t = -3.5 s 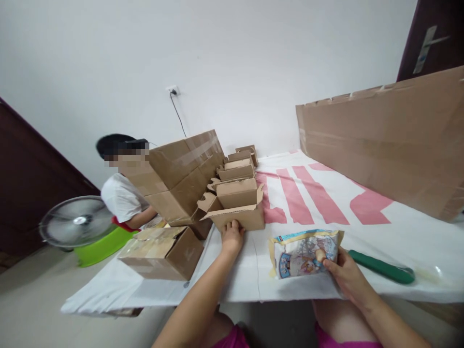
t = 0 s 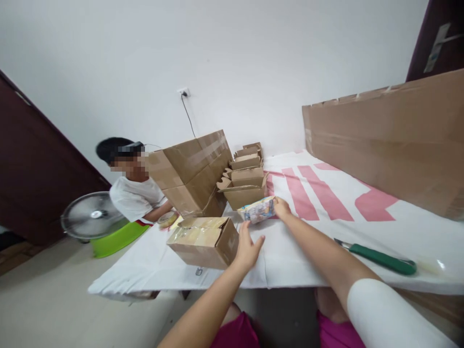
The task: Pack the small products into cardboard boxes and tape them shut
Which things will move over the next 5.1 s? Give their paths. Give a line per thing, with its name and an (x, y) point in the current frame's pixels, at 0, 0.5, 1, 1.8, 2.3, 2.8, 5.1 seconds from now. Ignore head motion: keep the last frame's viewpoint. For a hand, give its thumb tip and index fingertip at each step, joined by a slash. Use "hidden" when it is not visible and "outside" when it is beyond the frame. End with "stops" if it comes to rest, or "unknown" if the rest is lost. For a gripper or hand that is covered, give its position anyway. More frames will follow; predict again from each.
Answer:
colorful snack bag: (257, 210) (275, 205) (247, 211) (237, 212) stops
small taped cardboard box: (204, 242) (204, 242) (204, 242) (204, 242) (207, 245) (277, 247) (280, 251)
green utility knife: (378, 258) (378, 258) (378, 258) (378, 258) (378, 258) (378, 258) (317, 230)
left hand: (260, 235)/(252, 220) (256, 197)/(252, 196) (245, 217)/(235, 210) (233, 240)/(228, 229) (170, 248)/(184, 240) (235, 245)/(239, 247) (245, 246)/(249, 234)
right hand: (268, 201)/(270, 201) (289, 198)/(290, 200) (257, 214)/(256, 209) (248, 235)/(250, 223) (249, 233)/(252, 224) (307, 233)/(302, 232) (322, 228)/(307, 227)

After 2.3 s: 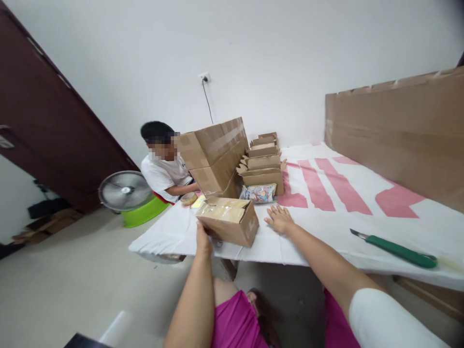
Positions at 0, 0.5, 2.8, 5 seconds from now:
small taped cardboard box: (228, 221) (292, 229) (298, 231) (301, 233)
green utility knife: (397, 249) (397, 249) (339, 214) hidden
left hand: (197, 219)/(207, 215) (256, 222)/(258, 225) (266, 223)/(268, 214) (278, 253)/(267, 209)
right hand: (265, 216)/(267, 208) (323, 219)/(317, 219) (343, 213)/(327, 212) (311, 232)/(305, 219)

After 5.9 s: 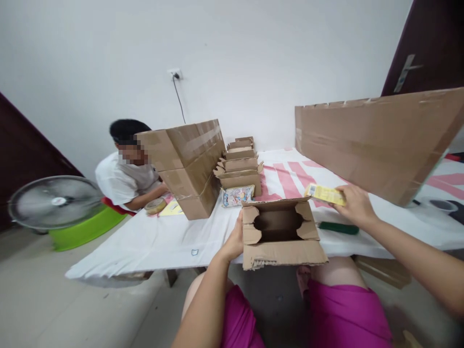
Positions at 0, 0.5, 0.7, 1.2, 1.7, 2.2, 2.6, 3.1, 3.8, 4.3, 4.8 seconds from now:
small taped cardboard box: (280, 232) (280, 221) (279, 218) (276, 221) (276, 221) (277, 221) (275, 221) (274, 221) (276, 221) (279, 228) (279, 229)
yellow snack box: (326, 194) (321, 213) (336, 215) stops
left hand: (257, 243)/(245, 208) (261, 244)/(243, 207) (257, 236)/(242, 206) (250, 221)/(253, 217) (250, 219)/(252, 210) (249, 219)/(253, 211) (248, 218)/(253, 211) (251, 223)/(255, 218) (230, 233)/(252, 229) (248, 226)/(253, 220) (246, 228)/(255, 226)
right hand: (332, 201)/(335, 190) (320, 212)/(322, 209) (323, 211)/(310, 202) (300, 211)/(298, 202) (299, 208)/(297, 201) (290, 213)/(297, 204) (287, 203)/(295, 205) (268, 220)/(269, 202) (275, 195)/(273, 187) (287, 213)/(284, 214) (288, 218)/(282, 214)

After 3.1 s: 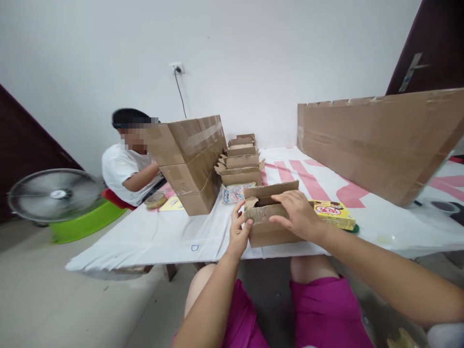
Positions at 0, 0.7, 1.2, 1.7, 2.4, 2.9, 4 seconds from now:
small taped cardboard box: (276, 218) (278, 218) (280, 225) stops
left hand: (252, 220)/(256, 215) (231, 229)/(253, 226) (249, 222)/(254, 217) (247, 224)/(256, 222) stops
right hand: (269, 217)/(271, 199) (277, 193)/(275, 184) (289, 211)/(285, 212) (289, 216)/(283, 211) (290, 214)/(287, 201) (289, 214)/(281, 213) (291, 213)/(289, 190)

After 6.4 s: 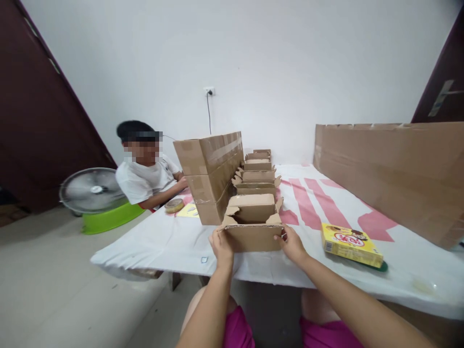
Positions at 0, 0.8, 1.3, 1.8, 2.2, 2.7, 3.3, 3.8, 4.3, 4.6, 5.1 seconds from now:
small taped cardboard box: (252, 226) (255, 195) stops
yellow snack box: (350, 244) (350, 244) (342, 236) (304, 197) (295, 237) (243, 233) (239, 229) (245, 220) (247, 212) stops
left hand: (219, 230)/(224, 227) (262, 247)/(263, 242) (324, 230)/(320, 227) (296, 204)/(287, 194) (283, 248)/(272, 235) (234, 242)/(226, 232) (245, 240)/(238, 238) (250, 228)/(242, 225) (254, 219)/(247, 216) (248, 228)/(243, 219) (190, 232)/(174, 225)
right hand: (277, 235)/(277, 225) (327, 252)/(322, 243) (356, 239)/(354, 237) (313, 208)/(314, 200) (304, 246)/(308, 233) (288, 257)/(285, 244) (287, 259)/(284, 257) stops

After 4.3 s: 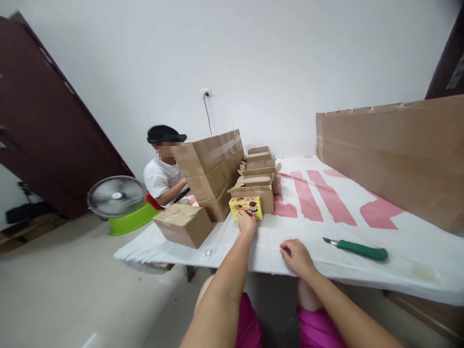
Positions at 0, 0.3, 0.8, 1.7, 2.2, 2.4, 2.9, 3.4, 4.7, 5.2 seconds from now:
small taped cardboard box: (183, 224) (183, 224) (185, 225) (269, 227) (277, 229) (276, 229) (284, 231) (284, 238) (285, 234) (285, 234)
green utility knife: (358, 248) (358, 248) (358, 248) (358, 248) (358, 248) (354, 245) (342, 209) (261, 218) hidden hidden
left hand: (253, 214)/(247, 211) (247, 222)/(242, 214) (193, 229)/(178, 222) (240, 209)/(237, 205) (251, 224)/(252, 211) (252, 224)/(253, 212) (263, 227)/(262, 213) stops
right hand: (283, 249)/(281, 250) (283, 249)/(280, 250) (283, 250)/(280, 250) (302, 239)/(302, 226) (314, 234)/(310, 225) (325, 240)/(326, 234) (353, 212)/(349, 201) (277, 217)/(265, 214) unknown

